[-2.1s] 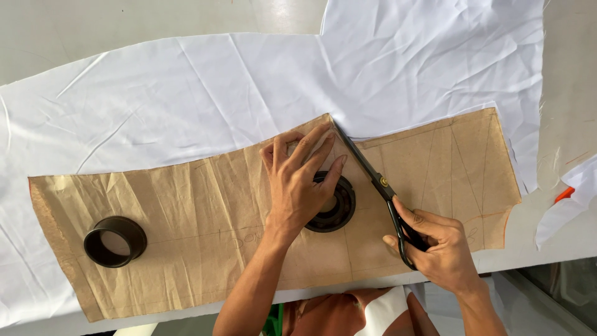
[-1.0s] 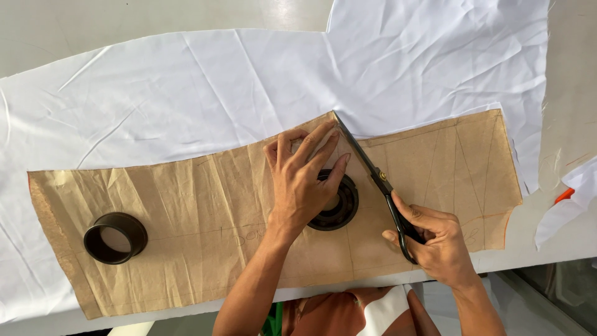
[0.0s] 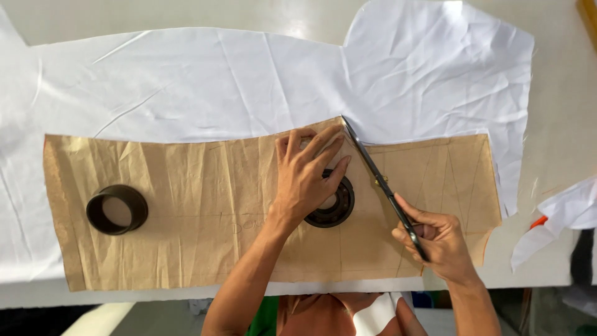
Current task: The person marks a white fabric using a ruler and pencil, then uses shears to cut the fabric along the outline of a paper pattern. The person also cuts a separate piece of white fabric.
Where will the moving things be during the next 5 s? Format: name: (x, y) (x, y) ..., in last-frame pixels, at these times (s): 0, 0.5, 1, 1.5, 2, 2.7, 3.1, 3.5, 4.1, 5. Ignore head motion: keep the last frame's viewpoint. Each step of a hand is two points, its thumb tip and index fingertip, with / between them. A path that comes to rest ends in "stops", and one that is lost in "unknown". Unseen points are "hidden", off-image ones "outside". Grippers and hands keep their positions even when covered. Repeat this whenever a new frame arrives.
black tailor's shears: (383, 185) (423, 144) (429, 103) (427, 99) (428, 96) (420, 96) (415, 96) (405, 101) (399, 104) (386, 107)
left hand: (348, 151)/(344, 143) (362, 167)/(345, 144) (357, 164)/(343, 142) (350, 161)/(342, 144) (351, 161)/(342, 145) (351, 158)/(340, 140) (348, 157)/(338, 141) (343, 159)/(337, 147) (344, 159)/(337, 143) (339, 161)/(337, 149)
right hand: (394, 235)/(395, 196) (466, 176)/(436, 147) (485, 116)/(442, 100) (484, 105)/(439, 91) (490, 106)/(441, 89) (483, 107)/(434, 87) (479, 108)/(429, 87) (466, 116)/(417, 94) (460, 120)/(413, 95) (442, 124)/(400, 101)

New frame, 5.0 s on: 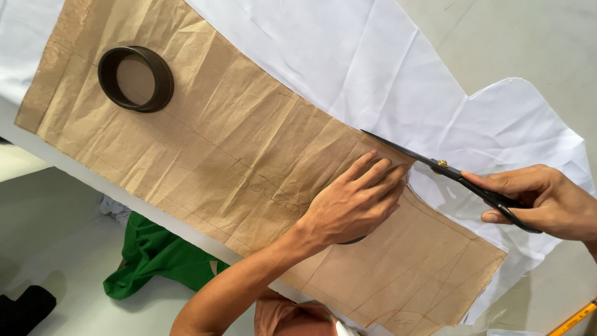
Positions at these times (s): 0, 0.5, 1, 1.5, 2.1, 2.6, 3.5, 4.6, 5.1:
black tailor's shears: (449, 172) (440, 168) (439, 169) (431, 165) (422, 165) (414, 161) (400, 160) (385, 156) (376, 149)
left hand: (393, 194)/(398, 181) (393, 195)/(399, 180) (359, 172)/(363, 155) (331, 155)/(328, 138) (330, 156)/(327, 137) (332, 157)/(327, 140) (318, 152)/(321, 146) (302, 131)/(299, 117) (290, 120)/(281, 106)
right hand: (487, 222)/(464, 176) (477, 216)/(454, 169) (476, 216)/(454, 172) (469, 214)/(446, 168) (451, 214)/(435, 169) (440, 210)/(425, 164) (423, 209)/(412, 162) (408, 206)/(397, 160) (396, 199)/(389, 152)

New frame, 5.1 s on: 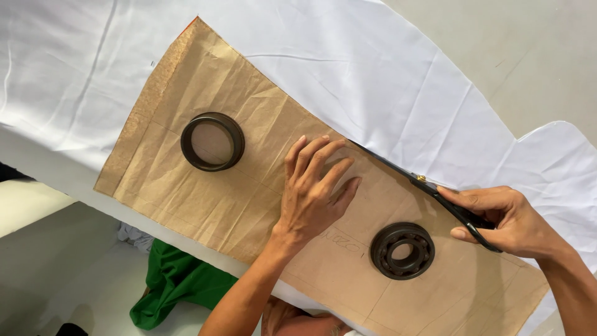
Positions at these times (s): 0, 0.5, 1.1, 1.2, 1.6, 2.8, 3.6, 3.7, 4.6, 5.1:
black tailor's shears: (427, 187) (419, 185) (409, 181) (407, 179) (403, 179) (388, 171) (372, 164) (372, 163) (363, 156) (359, 152)
left hand: (359, 173)/(352, 161) (345, 167)/(344, 171) (344, 167)/(344, 169) (345, 167)/(346, 169) (334, 166)/(341, 164) (315, 145)/(305, 128) (315, 146)/(298, 143) (313, 146)/(296, 146) (311, 153)/(301, 144) (263, 111)/(253, 86)
right hand: (453, 235)/(441, 189) (444, 233)/(431, 187) (434, 230)/(422, 183) (430, 228)/(419, 181) (427, 228)/(416, 181) (408, 220)/(401, 174) (389, 213)/(383, 165) (389, 213)/(383, 166) (379, 206)/(374, 158) (377, 201)/(372, 156)

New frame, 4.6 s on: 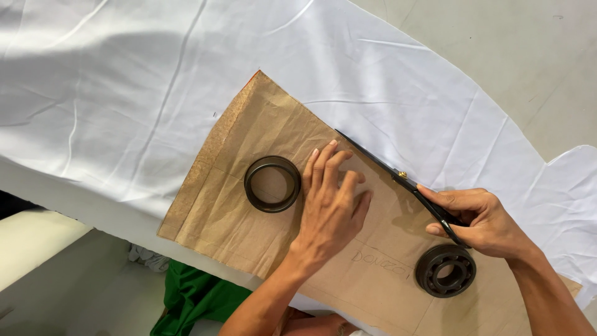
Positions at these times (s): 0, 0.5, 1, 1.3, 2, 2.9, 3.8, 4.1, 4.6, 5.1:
black tailor's shears: (408, 184) (404, 181) (400, 178) (396, 176) (384, 169) (377, 164) (368, 152) (368, 150) (359, 145) (353, 138)
left hand: (368, 189)/(359, 181) (322, 153)/(314, 131) (320, 154)/(313, 134) (320, 154)/(312, 132) (320, 153)/(312, 131) (318, 152)/(310, 132) stops
right hand: (428, 231)/(419, 186) (426, 227)/(417, 184) (423, 224)/(413, 181) (417, 222)/(409, 178) (405, 216)/(398, 172) (397, 212)/(389, 168) (390, 200)/(380, 157) (390, 198)/(380, 153) (382, 192)/(372, 149) (377, 185)/(366, 143)

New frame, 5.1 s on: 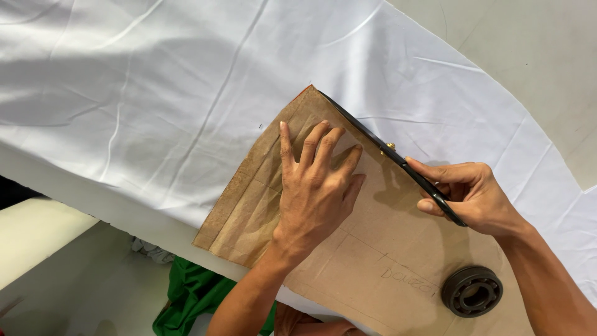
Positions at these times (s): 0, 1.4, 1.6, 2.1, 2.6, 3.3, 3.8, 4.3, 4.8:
black tailor's shears: (395, 157) (389, 147) (388, 147) (461, 223) (531, 324) (543, 324) (541, 314) (549, 329) (549, 329)
left hand: (360, 171)/(357, 149) (360, 171)/(357, 149) (359, 173)/(356, 151) (313, 175)/(311, 157) (310, 239)/(301, 222) (421, 307)/(426, 289) (420, 305)/(428, 293) (348, 297)/(350, 289) (335, 279)/(345, 271)
right hand: (419, 207)/(408, 163) (413, 194)/(399, 151) (411, 196)/(400, 153) (471, 276)/(468, 223) outside outside (504, 332)/(529, 329) (501, 332)/(522, 331) (283, 224)/(335, 170)

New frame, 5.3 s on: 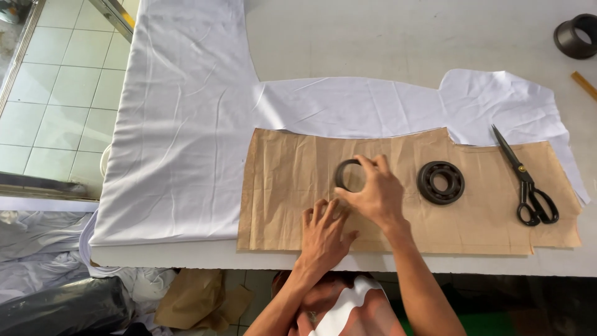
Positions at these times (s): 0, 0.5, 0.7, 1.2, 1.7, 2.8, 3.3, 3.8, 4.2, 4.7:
black tailor's shears: (523, 175) (523, 175) (521, 173) (520, 176) (528, 172) (405, 283) (263, 312) (250, 280) (252, 278) (254, 272)
plain dark metal ring weight: (353, 176) (374, 184) (374, 184) (374, 184) (374, 184) hidden hidden hidden hidden hidden
brown paper pattern: (407, 194) (407, 194) (408, 193) (408, 197) (413, 194) (421, 201) stops
left hand: (356, 235)/(348, 214) (266, 219)/(241, 212) (257, 223)/(242, 217) (249, 232)/(231, 229) (282, 219)/(279, 216) (233, 209)/(232, 208) (230, 233)/(228, 228) stops
right hand: (337, 194)/(355, 161) (442, 184)/(460, 171) (524, 198)/(530, 185) (526, 215)/(532, 186) (536, 207)/(541, 178) (393, 334)/(405, 296) outside/(273, 327) (238, 316)/(257, 286) (238, 321)/(260, 290) (243, 309)/(261, 282)

